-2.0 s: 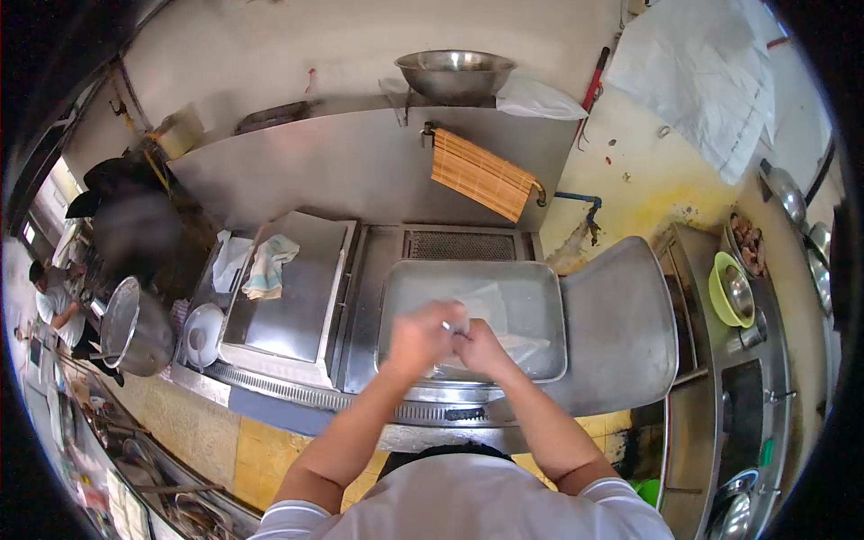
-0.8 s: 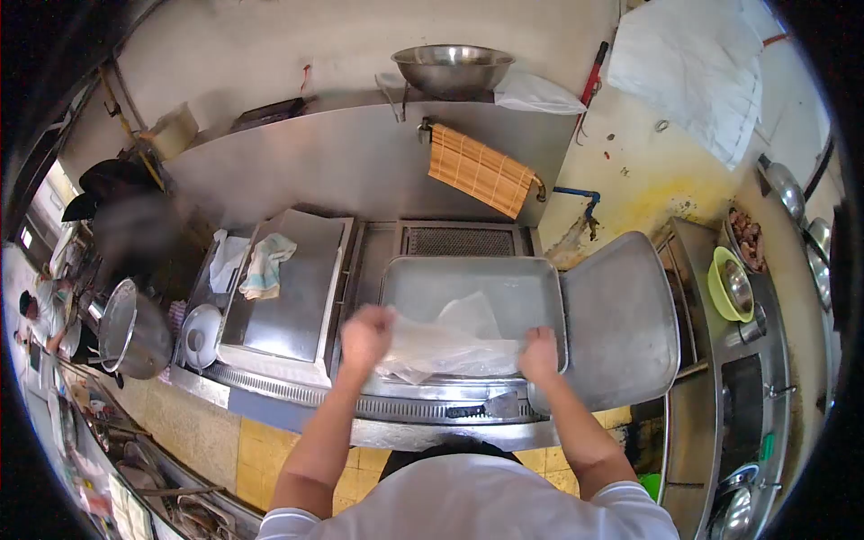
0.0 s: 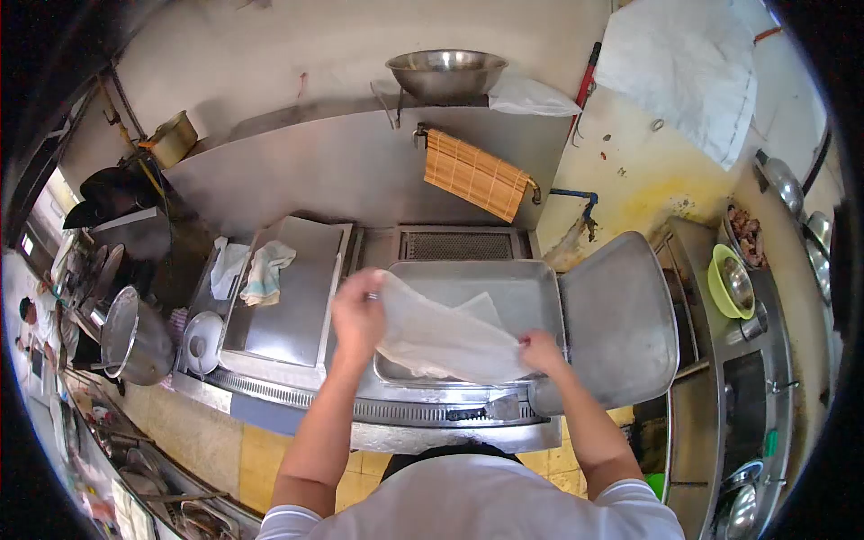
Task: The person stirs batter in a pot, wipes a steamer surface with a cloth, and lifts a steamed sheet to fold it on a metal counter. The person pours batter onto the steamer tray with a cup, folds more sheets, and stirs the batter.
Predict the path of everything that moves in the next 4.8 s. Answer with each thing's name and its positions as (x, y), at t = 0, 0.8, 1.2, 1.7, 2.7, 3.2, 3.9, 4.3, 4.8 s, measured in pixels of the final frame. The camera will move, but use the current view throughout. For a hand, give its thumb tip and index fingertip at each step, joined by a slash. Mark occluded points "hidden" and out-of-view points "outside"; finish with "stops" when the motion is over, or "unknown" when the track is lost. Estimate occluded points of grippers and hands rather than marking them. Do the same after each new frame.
white steaming cloth: (443, 335) (438, 327) (441, 333) (459, 356) (452, 354) (443, 357) (451, 352) (439, 349) (460, 351)
left hand: (377, 292)/(382, 277) (373, 293)/(381, 268) (406, 298)/(412, 286) (398, 316)/(385, 304) (453, 331)/(445, 326) (420, 359)/(405, 359) (412, 311)/(413, 305) (375, 310)/(374, 311) (495, 335)/(486, 329)
right hand: (519, 342)/(516, 336) (500, 346)/(496, 342) (480, 339)/(473, 331) (534, 320)/(527, 318) (478, 335)/(472, 322) (502, 356)/(503, 350) (513, 344)/(511, 340) (523, 344)/(520, 341) (495, 309)/(489, 306)

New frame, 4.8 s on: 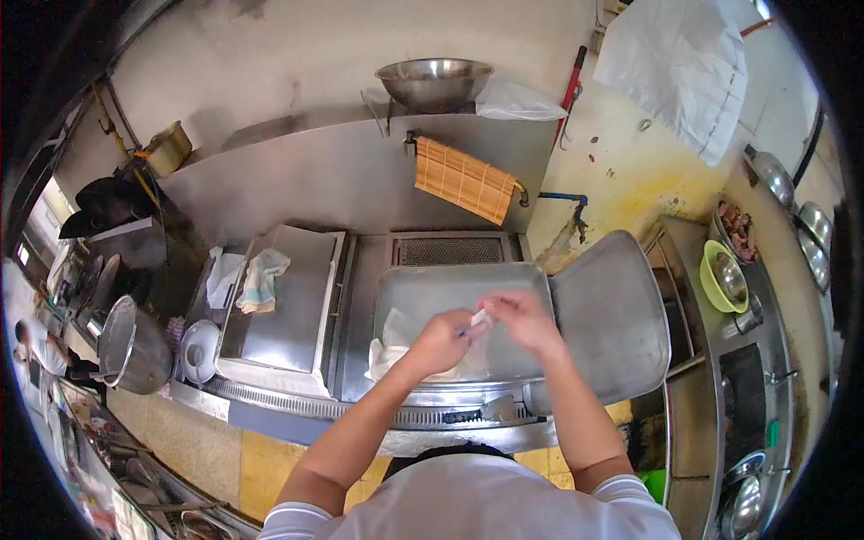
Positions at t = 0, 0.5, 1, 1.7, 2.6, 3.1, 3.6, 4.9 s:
white steaming cloth: (452, 351) (440, 334) (434, 334) (449, 347) (451, 360) (436, 338) (429, 346) (490, 331)
left hand: (486, 335)/(478, 329) (404, 280)/(408, 266) (375, 302)/(380, 297) (433, 310)/(440, 299) (418, 367)/(416, 365) (368, 296)/(377, 279) (370, 313)/(375, 297) (491, 341)/(496, 351)
right hand: (486, 309)/(479, 307) (513, 342)/(507, 337) (509, 343)/(509, 339) (472, 341)/(467, 339) (503, 364)/(506, 363) (509, 347)/(505, 343) (506, 349)/(503, 344) (494, 299)/(497, 308)

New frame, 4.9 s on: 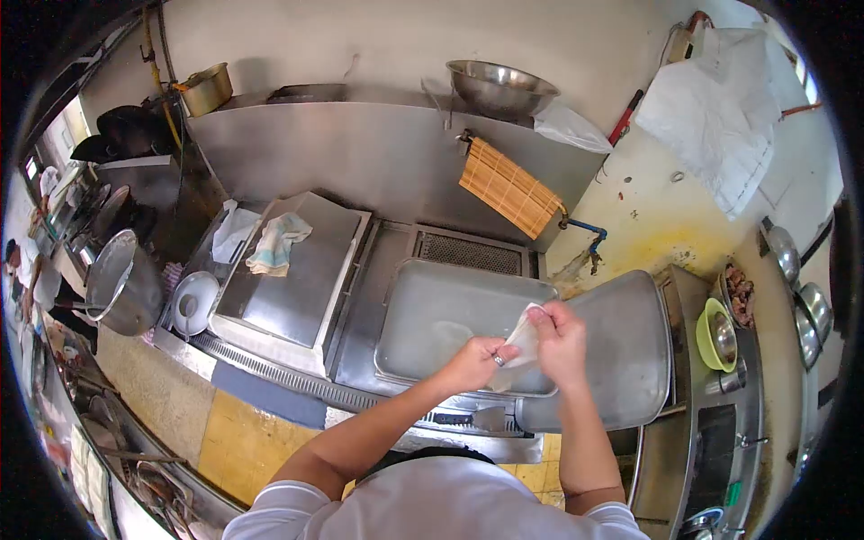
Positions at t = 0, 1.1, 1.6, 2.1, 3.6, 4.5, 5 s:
white steaming cloth: (520, 340) (483, 328) (468, 314) (468, 323) hidden hidden hidden
left hand: (517, 350)/(517, 361) (396, 268)/(399, 273) (404, 351)/(408, 339) (402, 374)/(404, 366) outside outside unknown
right hand: (534, 310)/(533, 320) (599, 310)/(594, 310) (511, 370)/(511, 360) (493, 397)/(507, 388) (205, 536)/(200, 526) outside unknown

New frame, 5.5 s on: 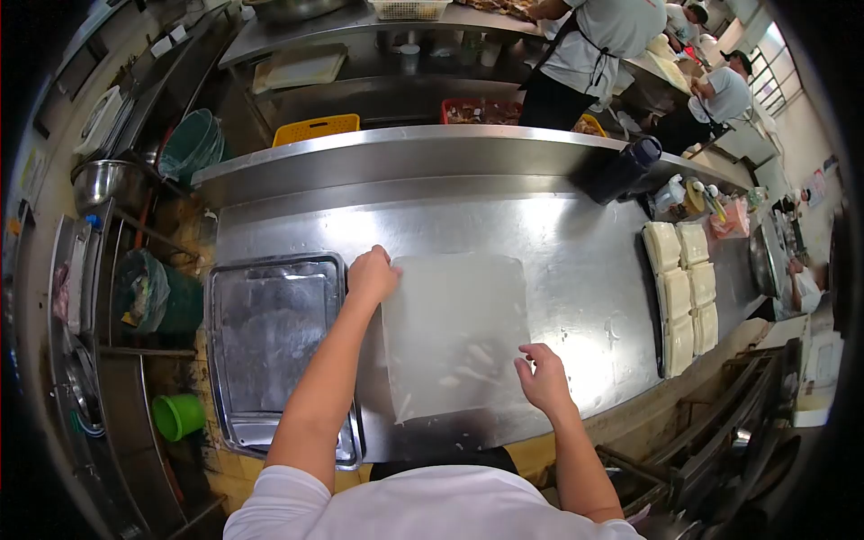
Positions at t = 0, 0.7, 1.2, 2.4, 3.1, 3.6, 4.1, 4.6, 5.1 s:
steamed rice noodle sheet: (455, 332) (453, 334) (456, 338) (453, 350) (454, 351) (456, 355) (461, 357) (463, 351) (459, 347)
left hand: (397, 271)/(385, 266) (405, 270)/(393, 267) (401, 271)/(394, 268) (395, 367)/(393, 363) (380, 338)/(375, 332) (402, 317)/(394, 312) (400, 326)/(396, 325) (403, 325)/(396, 319) (399, 346)/(393, 337)
right hand: (519, 361)/(523, 350) (518, 317)/(520, 307) (448, 268)/(443, 268) (530, 350)/(525, 343) (433, 350)/(450, 314) (475, 336)/(494, 306) (421, 314)/(415, 297) (521, 315)/(516, 315) (544, 331)/(541, 328)

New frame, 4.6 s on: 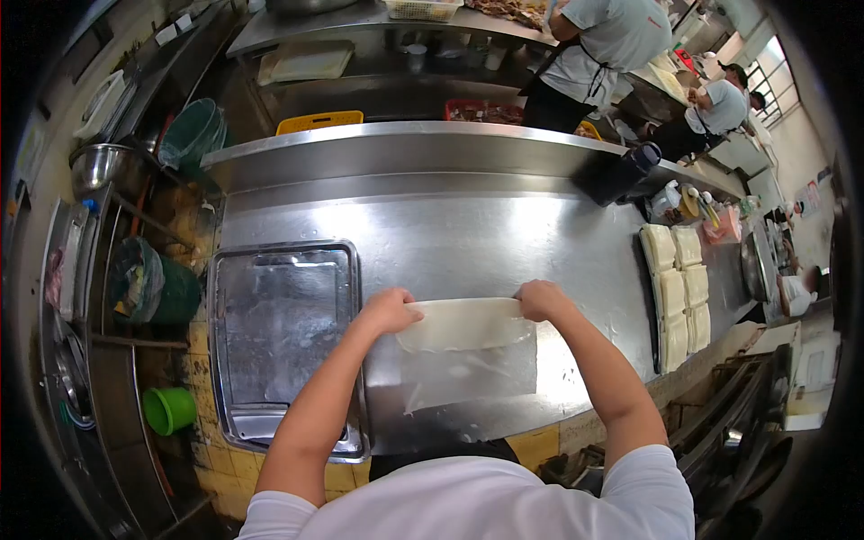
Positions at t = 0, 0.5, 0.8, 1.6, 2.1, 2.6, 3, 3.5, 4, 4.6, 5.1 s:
steamed rice noodle sheet: (467, 344) (489, 370) (500, 398) (487, 428) (472, 417) (490, 412) (551, 449) (611, 504) (252, 539) (234, 400) (272, 374)
left hand: (416, 314)/(408, 308) (416, 332)/(410, 324) (418, 364)/(412, 354) (400, 405)/(395, 396) (407, 393)/(400, 380) (421, 390)/(410, 392) (485, 402)/(471, 403) (588, 416)/(570, 412) (222, 415)/(212, 412) (319, 363)/(314, 354) (237, 357)/(227, 358)
right hand: (529, 306)/(524, 306) (552, 321)/(549, 319) (557, 343)/(556, 339) (483, 387)/(481, 372) (415, 388)/(418, 378) (507, 414)/(509, 396) (547, 429)/(549, 411) (564, 423)/(567, 405) (348, 420)/(347, 396) (335, 334)/(305, 351) (350, 346)/(346, 333)

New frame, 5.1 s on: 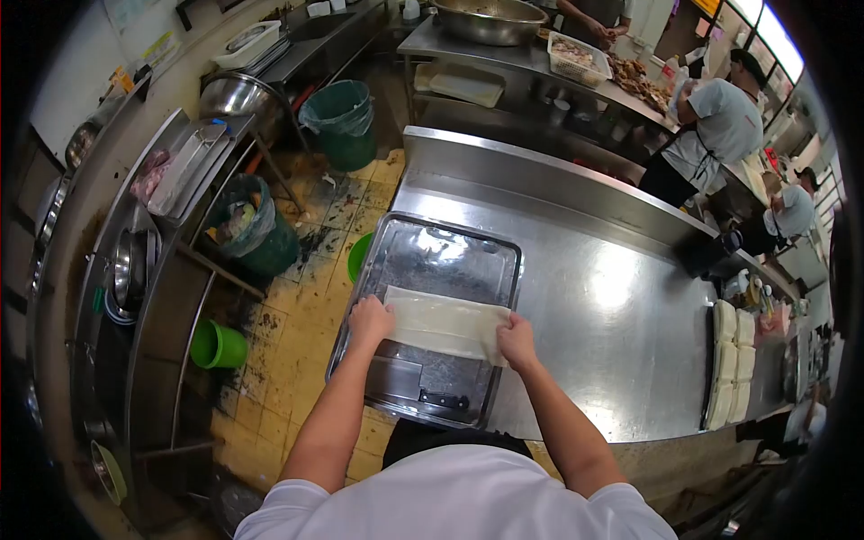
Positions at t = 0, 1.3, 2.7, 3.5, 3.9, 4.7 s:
steamed rice noodle sheet: (445, 325) (424, 321) (497, 384) hidden hidden hidden
left hand: (390, 307)/(374, 306) (377, 291)/(373, 288) (589, 474)/(593, 460) outside outside unknown
right hand: (503, 327)/(499, 316) (490, 328)/(486, 317) (592, 482)/(597, 470) outside unknown

